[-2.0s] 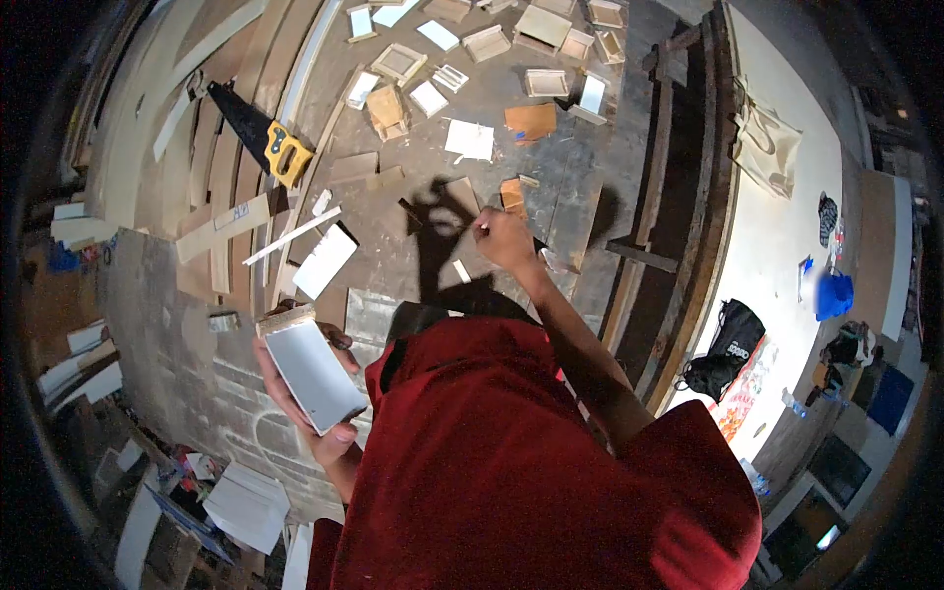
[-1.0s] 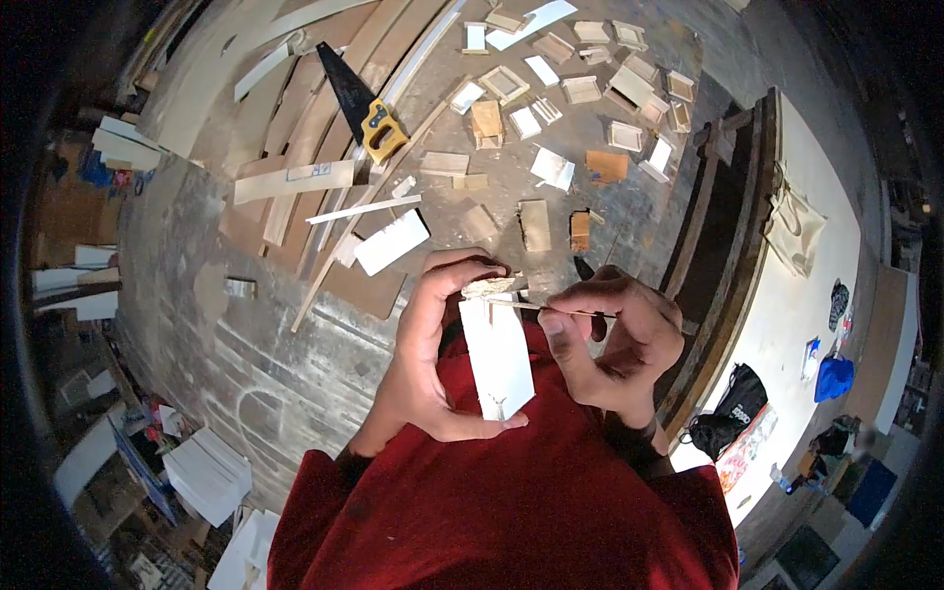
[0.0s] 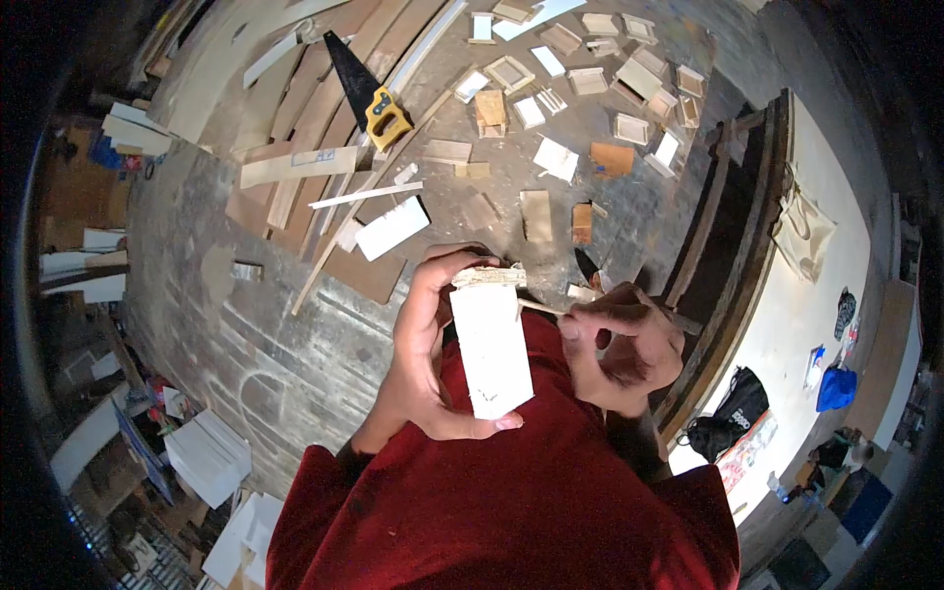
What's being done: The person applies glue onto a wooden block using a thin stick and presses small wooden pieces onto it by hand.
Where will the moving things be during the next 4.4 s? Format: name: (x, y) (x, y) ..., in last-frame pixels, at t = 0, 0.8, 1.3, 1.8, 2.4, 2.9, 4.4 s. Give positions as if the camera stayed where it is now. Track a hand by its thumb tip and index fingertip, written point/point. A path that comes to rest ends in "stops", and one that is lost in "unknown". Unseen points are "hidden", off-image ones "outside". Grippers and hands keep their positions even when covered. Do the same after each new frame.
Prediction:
white-faced wooden block with end piece: (491, 345) (491, 337) (499, 337) (495, 345) (491, 356) (486, 372) (454, 332)
thin wooden glue stick: (555, 311) (552, 302) (559, 304) (550, 298) (557, 298) (543, 328) (545, 302)
right hand: (565, 320)/(575, 303) (558, 311)/(570, 307) (555, 308)/(570, 301) (550, 302)/(565, 299) (560, 303)/(575, 296) (539, 339)/(561, 325) (545, 309)/(557, 303)

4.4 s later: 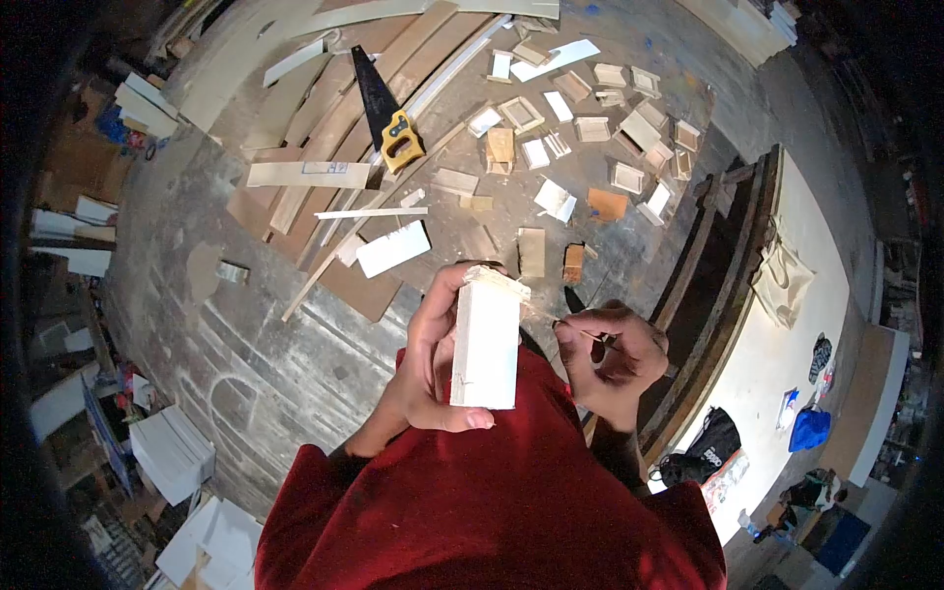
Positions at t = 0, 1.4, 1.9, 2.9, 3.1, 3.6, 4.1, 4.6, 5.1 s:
white-faced wooden block with end piece: (487, 339) (471, 301) (496, 319) (583, 409) (613, 437) (639, 452) (549, 383) (436, 341) (346, 308)
thin wooden glue stick: (562, 322) (563, 328) (577, 346) (650, 390) (646, 400) (666, 414) (622, 354) (499, 316) (420, 294)
left hand: (489, 418)/(493, 270) (398, 321)/(501, 264) (418, 351)/(512, 272) (599, 479)/(570, 328) (614, 489)/(613, 359) (633, 492)/(658, 390) (552, 447)/(559, 318) (434, 401)/(447, 272) (346, 368)/(356, 241)
right hand: (561, 327)/(573, 323) (580, 343)/(586, 332) (574, 348)/(589, 349) (647, 393)/(662, 392) (647, 406)/(659, 404) (662, 416)/(675, 410) (622, 357)/(632, 355) (494, 320)/(506, 315) (420, 302)/(430, 299)

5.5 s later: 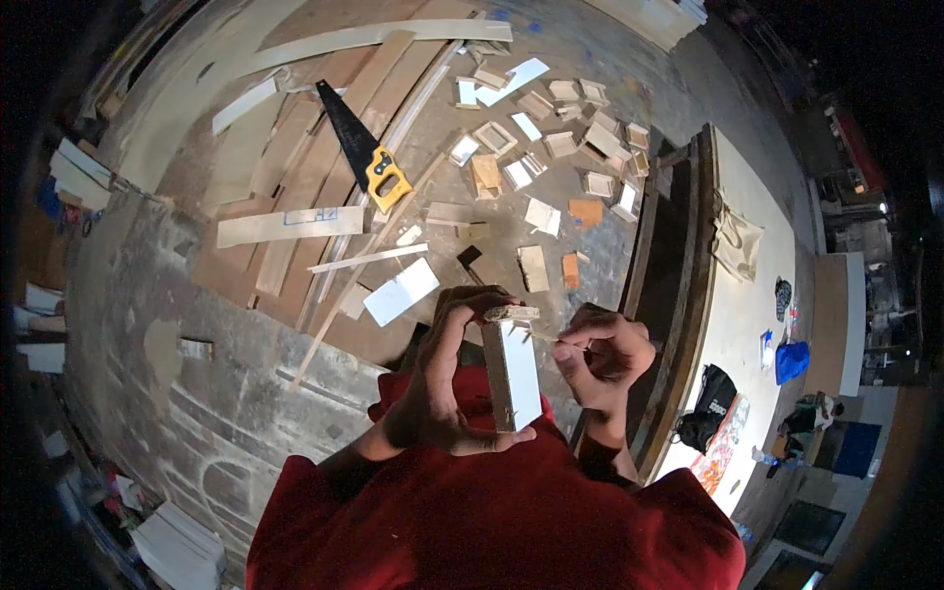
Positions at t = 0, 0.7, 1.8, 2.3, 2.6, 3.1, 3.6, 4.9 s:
white-faced wooden block with end piece: (512, 370) (526, 368) (540, 360) (532, 328) (528, 317) (515, 322) (508, 330) (521, 361)
thin wooden glue stick: (552, 338) (568, 332) (572, 325) (562, 295) (557, 292) (555, 300) (548, 314) (556, 330)
left hand: (527, 429)/(505, 300) (540, 434)/(511, 285) (546, 418)/(529, 283) (546, 383)/(526, 254) (543, 375)/(521, 247) (529, 378)/(504, 259) (528, 389)/(495, 264) (536, 423)/(499, 284)
right hand: (554, 343)/(563, 337) (571, 340)/(581, 335) (574, 324)/(586, 324) (561, 299)/(573, 296) (557, 296)/(572, 297) (558, 301)/(569, 300) (549, 313)/(561, 307) (562, 332)/(574, 330)

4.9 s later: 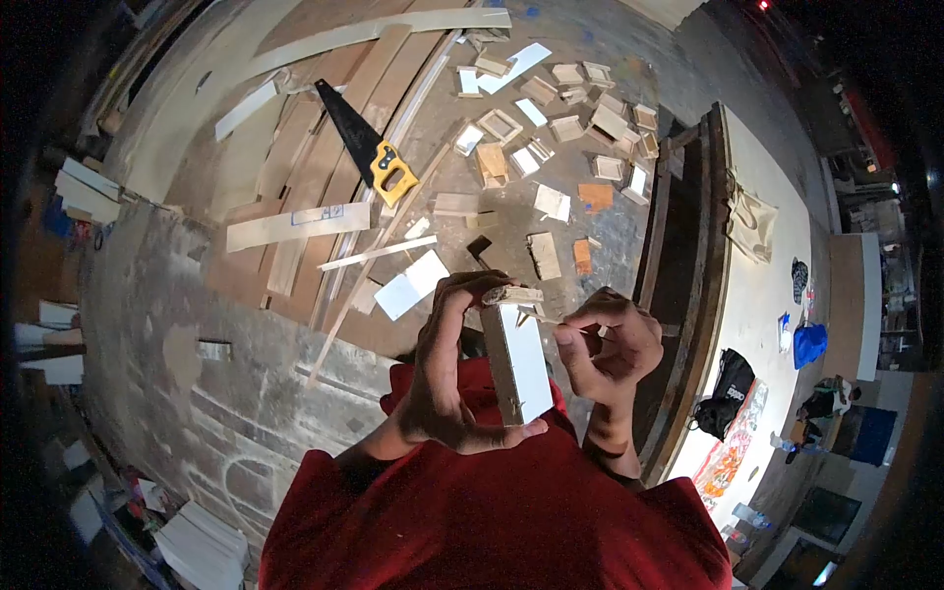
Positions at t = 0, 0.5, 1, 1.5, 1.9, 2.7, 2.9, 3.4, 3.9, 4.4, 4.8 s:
white-faced wooden block with end piece: (518, 357) (506, 379) (460, 386) (442, 375) (447, 365) (444, 349) (436, 354) (424, 351) (403, 344) (400, 341) (412, 335)
thin wooden glue stick: (556, 323) (561, 341) (601, 346) (605, 384) (542, 367) (539, 359) (540, 364) (517, 341) (505, 323) (502, 318) (525, 319)
left hand: (535, 421)/(494, 279) (520, 451)/(480, 294) (450, 474)/(470, 300) (426, 455)/(435, 293) (447, 441)/(434, 290) (450, 426)/(429, 284) (441, 427)/(427, 284) (420, 420)/(411, 284) (411, 403)/(391, 288) (412, 400)/(390, 286) (436, 396)/(403, 287)
right hand: (562, 325)/(575, 323) (566, 343)/(576, 335) (608, 352)/(596, 336) (598, 394)/(609, 364) (521, 359)/(541, 353) (520, 341)/(535, 342) (517, 349)/(529, 349) (498, 327)/(513, 326) (474, 311)/(486, 313) (470, 310)/(480, 305) (491, 298)/(506, 296)

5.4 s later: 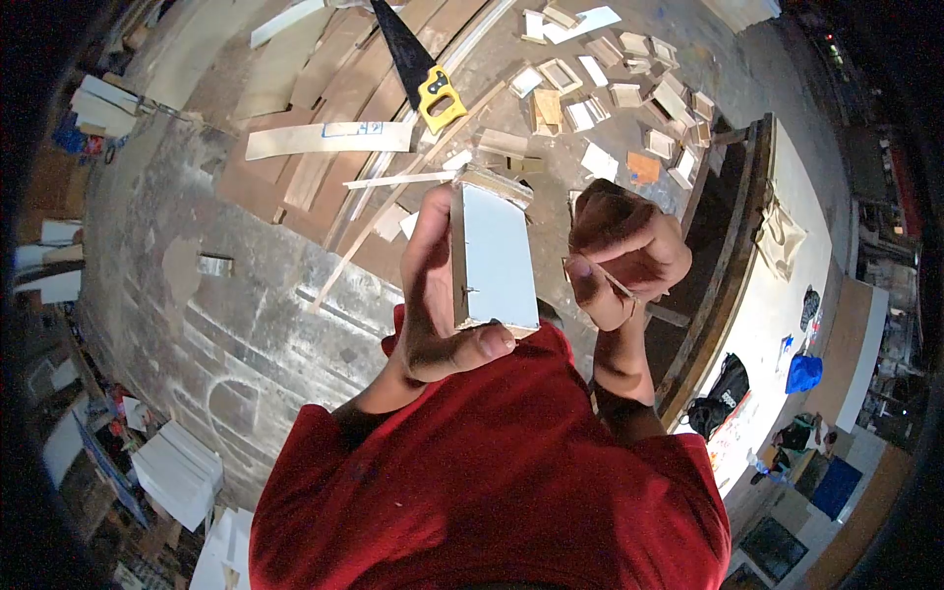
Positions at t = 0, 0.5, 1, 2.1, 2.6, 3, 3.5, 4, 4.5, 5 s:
white-faced wooden block with end piece: (494, 254) (506, 259) (555, 290) (711, 309) (755, 348) (768, 364) (746, 341) (576, 227) (551, 227) (524, 252)
thin wooden glue stick: (605, 276) (616, 279) (637, 292) (729, 311) (764, 352) (774, 352) (758, 330) (603, 293) hidden hidden
left hand: (513, 336)/(485, 193) (538, 347)/(491, 194) (565, 380)/(529, 202) (718, 383)/(701, 242) (749, 402)/(755, 286) (759, 409)/(777, 304) (742, 398)/(746, 276) (605, 295)/(530, 167) (588, 297)/(511, 159) (552, 334)/(479, 182)
right hand: (572, 253)/(595, 255) (576, 261)/(600, 262) (607, 278)/(627, 278) (724, 317)/(732, 316) (759, 368)/(759, 357) (768, 359)/(773, 355) (754, 338)/(760, 338) (612, 296)/(616, 298) (590, 271)/(604, 261) (571, 278)/(579, 269)

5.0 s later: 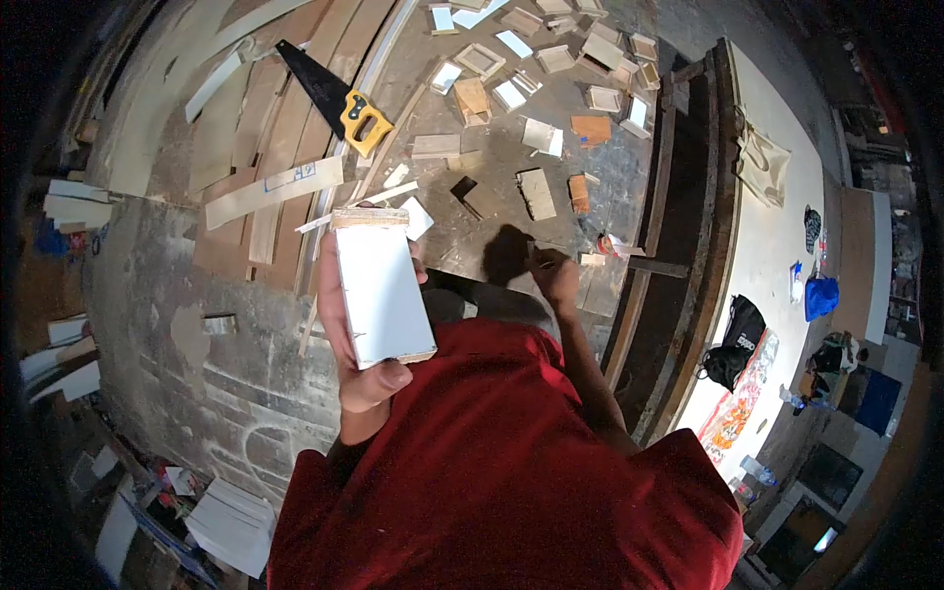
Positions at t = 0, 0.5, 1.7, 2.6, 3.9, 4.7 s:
white-faced wooden block with end piece: (382, 288) (461, 314) (475, 317) (508, 330) (499, 330) (510, 332)
small flat wooden piece: (540, 263) (568, 325) (544, 391) (564, 337) (558, 339) (566, 345)
left hand: (404, 370)/(345, 225) (503, 412)/(440, 238) (544, 428)/(439, 223) (533, 352)/(454, 316) (529, 355)/(443, 304) (533, 361)/(457, 309)
right hand: (533, 264)/(541, 252) (557, 345)/(555, 329) (560, 380)/(567, 367) (543, 406)/(557, 299) (552, 404)/(571, 295) (554, 409)/(574, 299)

